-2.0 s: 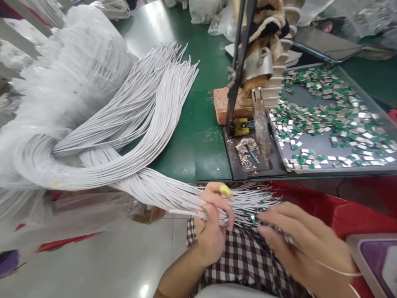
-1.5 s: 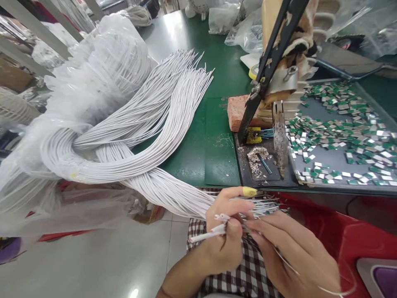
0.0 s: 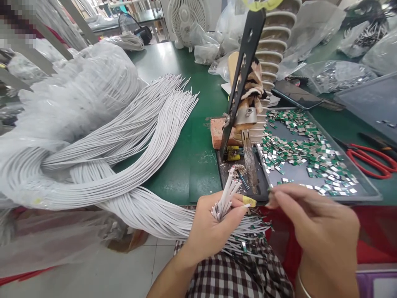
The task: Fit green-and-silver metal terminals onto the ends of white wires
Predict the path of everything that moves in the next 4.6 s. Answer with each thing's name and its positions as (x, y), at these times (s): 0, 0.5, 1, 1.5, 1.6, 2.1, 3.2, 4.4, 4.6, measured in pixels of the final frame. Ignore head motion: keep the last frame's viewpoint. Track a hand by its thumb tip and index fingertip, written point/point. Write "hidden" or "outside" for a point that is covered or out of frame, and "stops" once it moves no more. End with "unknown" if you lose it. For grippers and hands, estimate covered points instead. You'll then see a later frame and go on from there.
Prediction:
bunch of white wires: (225, 200) (230, 193) (229, 190) (229, 189) (230, 191) (232, 195) (232, 194) (227, 214) (234, 216)
thin solder wire: hidden (300, 216) (303, 223) (305, 223) (317, 222) (294, 212) (303, 219) (304, 233) (294, 216)
green-and-silver terminal: (271, 190) (255, 198) (255, 195) (257, 197) (259, 198) (257, 202) (257, 201) hidden hidden
left hand: (246, 206)/(248, 215) (247, 203)/(250, 210) (244, 198)/(247, 204) (247, 199)/(248, 206) (245, 199)/(246, 208) (249, 205)/(246, 215) (252, 208)/(247, 214) (246, 221)/(244, 238) (249, 221)/(249, 230)
right hand: (275, 188)/(272, 190) (255, 202)/(256, 199) (267, 203)/(264, 199) (269, 206)/(264, 202) (278, 205)/(267, 213) (261, 201)/(253, 201) (263, 202)/(261, 193) (253, 224)/(246, 228) (258, 210)/(255, 226)

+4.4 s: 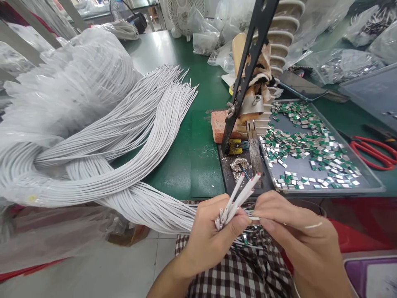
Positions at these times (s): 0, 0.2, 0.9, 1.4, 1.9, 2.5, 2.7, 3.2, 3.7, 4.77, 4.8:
bunch of white wires: (231, 209) (237, 210) (234, 211) (236, 209) (229, 205) (230, 191) (234, 192) (237, 193) (240, 187) (238, 184) (237, 183)
thin solder wire: (312, 226) (300, 209) hidden hidden hidden (322, 171) (321, 199) (312, 225) (309, 212) (318, 210) (321, 210)
green-and-silver terminal: hidden hidden hidden hidden hidden hidden (269, 190) (258, 192) (262, 190) (255, 188) (255, 188)
left hand: (251, 215)/(248, 231) (253, 215)/(253, 223) (256, 222)/(257, 217) (259, 218)/(256, 216) (249, 209)/(249, 213) (242, 197)/(244, 209) (245, 195)/(250, 203) (244, 194)/(252, 205) (246, 190)/(248, 207) (247, 194)/(242, 206) (248, 192)/(243, 205)
right hand: (257, 218)/(251, 222) (262, 203)/(259, 219) (287, 159)/(284, 165) (279, 162)/(280, 172) (279, 158)/(276, 165) (286, 165)/(277, 166) (278, 184)/(274, 181) (257, 197)/(262, 199) (271, 197)/(271, 192) (279, 194)/(263, 186) (279, 194)/(266, 187)

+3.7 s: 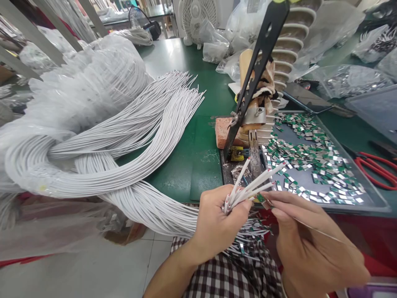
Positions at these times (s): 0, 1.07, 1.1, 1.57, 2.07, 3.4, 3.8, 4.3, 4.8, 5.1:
bunch of white wires: (239, 194) (237, 191) (237, 190) (237, 186) (250, 217) (230, 209) (238, 201) (236, 201) (235, 193) (234, 198)
thin solder wire: (307, 225) (316, 223) (319, 224) (313, 230) hidden hidden (313, 224) (311, 230) (311, 227) (316, 231)
green-and-silver terminal: (261, 199) (254, 196) (254, 196) (256, 191) hidden hidden hidden hidden hidden hidden
green-and-silver terminal: hidden hidden hidden hidden hidden (288, 175) (261, 201) (261, 204) (260, 195) (261, 203)
left hand: (245, 198)/(246, 214) (246, 201)/(240, 213) (246, 200)/(241, 212) (250, 197)/(243, 209) (259, 220)/(257, 237) (247, 213)/(254, 221) (246, 204)/(252, 213) (245, 205)/(251, 216) (245, 198)/(250, 208) (245, 203)/(246, 214)
right hand: (270, 206)/(269, 202) (278, 204)/(262, 195) (278, 204)/(265, 196) (269, 203)/(265, 198) unknown

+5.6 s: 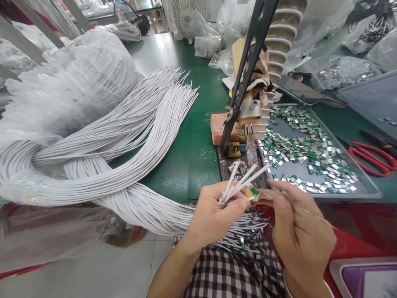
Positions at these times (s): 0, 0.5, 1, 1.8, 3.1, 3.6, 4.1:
bunch of white wires: (233, 190) (231, 183) (239, 199) (237, 215) (231, 205) (231, 195) (230, 197)
thin solder wire: (305, 211) (307, 220) (314, 221) (318, 244) (307, 173) (302, 209) (302, 213)
green-and-silver terminal: (255, 192) (254, 187) (261, 200) hidden hidden hidden hidden
green-and-silver terminal: hidden hidden hidden hidden (272, 175) (254, 193) (256, 196)
left hand: (247, 200)/(243, 213) (250, 197)/(243, 208) (253, 208)/(252, 219) (260, 220)/(258, 227) (247, 207)/(252, 213) (242, 196)/(245, 202) (243, 198)/(246, 206)
right hand: (272, 198)/(259, 190) (265, 199)/(264, 193) (266, 200)/(267, 196) (258, 219)/(255, 219) (277, 168)/(277, 179) (257, 194)/(253, 194) (271, 197)/(258, 189)

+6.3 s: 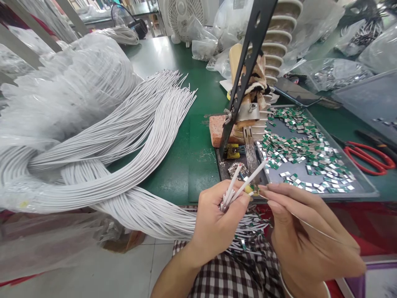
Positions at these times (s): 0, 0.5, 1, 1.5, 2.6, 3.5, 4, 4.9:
bunch of white wires: (232, 194) (237, 208) (251, 228) (232, 212) (229, 207) (232, 201) (231, 199) (236, 192)
thin solder wire: (308, 224) (309, 216) (357, 260) (313, 242) hidden (303, 218) (300, 222) (307, 225)
green-and-silver terminal: (254, 189) (259, 203) hidden hidden hidden hidden hidden hidden
left hand: (242, 194)/(249, 206) (248, 207)/(256, 220) (258, 233)/(259, 249) (257, 214)/(255, 223) (241, 204)/(249, 217) (243, 201)/(260, 219) (240, 199)/(253, 216) (241, 191)/(253, 209)
right hand: (267, 198)/(263, 192) (264, 200)/(267, 191) (276, 227)/(278, 217) (259, 221)/(253, 218) (273, 164)/(280, 170) (258, 201)/(259, 201) (255, 204)/(258, 204) (265, 201)/(259, 195)

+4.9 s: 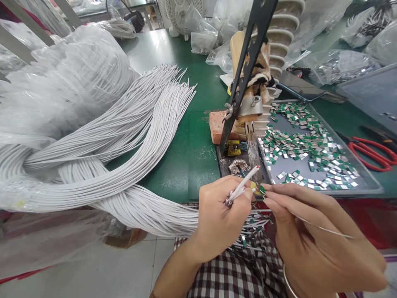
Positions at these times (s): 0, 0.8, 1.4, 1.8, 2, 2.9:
bunch of white wires: (237, 190) (234, 190) (232, 187) (237, 196) (212, 193) (232, 211)
thin solder wire: (311, 223) (315, 218) (309, 226) (311, 211) (329, 217) (293, 212)
green-and-silver terminal: (262, 190) (258, 191) (253, 186) (260, 197) (272, 204) hidden
left hand: (243, 189)/(255, 207) (247, 196)/(253, 210) (251, 197)/(248, 213) (253, 204)/(254, 220) (232, 191)/(244, 204) (258, 219)/(251, 227)
right hand: (267, 199)/(261, 193) (272, 198)/(267, 189) (266, 205)/(265, 198) (264, 195)/(264, 189) (276, 203)/(286, 207) (259, 207)/(260, 228)

